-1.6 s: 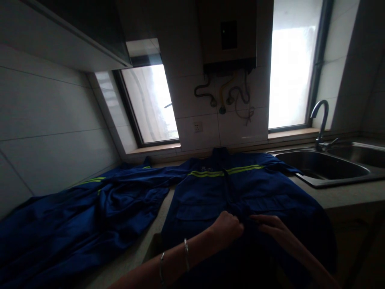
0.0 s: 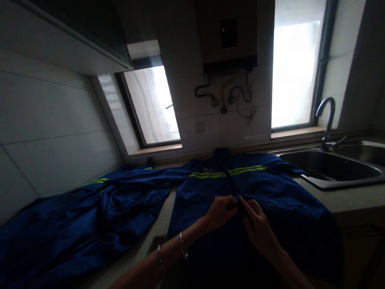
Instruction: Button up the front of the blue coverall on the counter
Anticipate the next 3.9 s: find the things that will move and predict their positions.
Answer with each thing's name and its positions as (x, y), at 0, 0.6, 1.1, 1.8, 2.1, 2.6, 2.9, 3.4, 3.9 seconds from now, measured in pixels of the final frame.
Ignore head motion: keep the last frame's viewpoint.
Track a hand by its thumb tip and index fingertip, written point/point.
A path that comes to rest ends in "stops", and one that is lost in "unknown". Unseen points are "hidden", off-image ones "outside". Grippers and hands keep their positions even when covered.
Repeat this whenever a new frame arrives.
left hand: (235, 210)/(239, 208) (237, 208)/(232, 200) (233, 210)/(231, 199) (235, 203)/(234, 192) (238, 207)/(233, 194) (233, 205)/(228, 198) (234, 201)/(229, 197) (229, 195)/(226, 188) (254, 242)/(260, 230)
right hand: (247, 213)/(240, 197) (240, 207)/(236, 201) (242, 206)/(238, 205) (244, 205)/(241, 203) (245, 206)/(242, 207) (240, 215)/(236, 206) (242, 216)/(235, 202) (250, 233)/(247, 205) (260, 199)/(255, 192)

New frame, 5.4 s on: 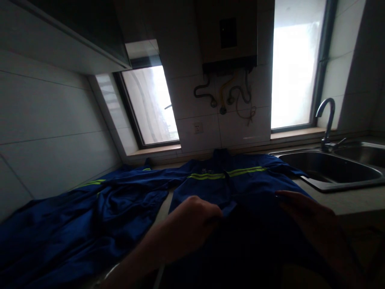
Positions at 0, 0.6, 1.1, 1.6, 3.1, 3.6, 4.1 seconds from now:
left hand: (211, 223)/(220, 227) (238, 230)/(240, 222) (226, 205)/(226, 205) (209, 192)/(213, 195) (232, 210)/(238, 202) (233, 208)/(236, 203) (235, 208)/(234, 208)

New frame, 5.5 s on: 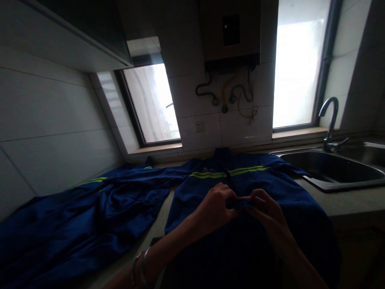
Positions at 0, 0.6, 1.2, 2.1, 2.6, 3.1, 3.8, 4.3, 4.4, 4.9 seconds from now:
left hand: (240, 211)/(238, 203) (240, 212)/(240, 207) (237, 211)/(240, 207) (237, 208)/(240, 206) (241, 203)/(241, 204) (242, 205)/(243, 206) (208, 179)/(208, 182) (208, 197)/(205, 186) stops
right hand: (248, 206)/(251, 199) (244, 207)/(244, 201) (245, 207)/(244, 203) (245, 202)/(245, 189) (246, 200)/(246, 189) (247, 200)/(248, 192) unknown

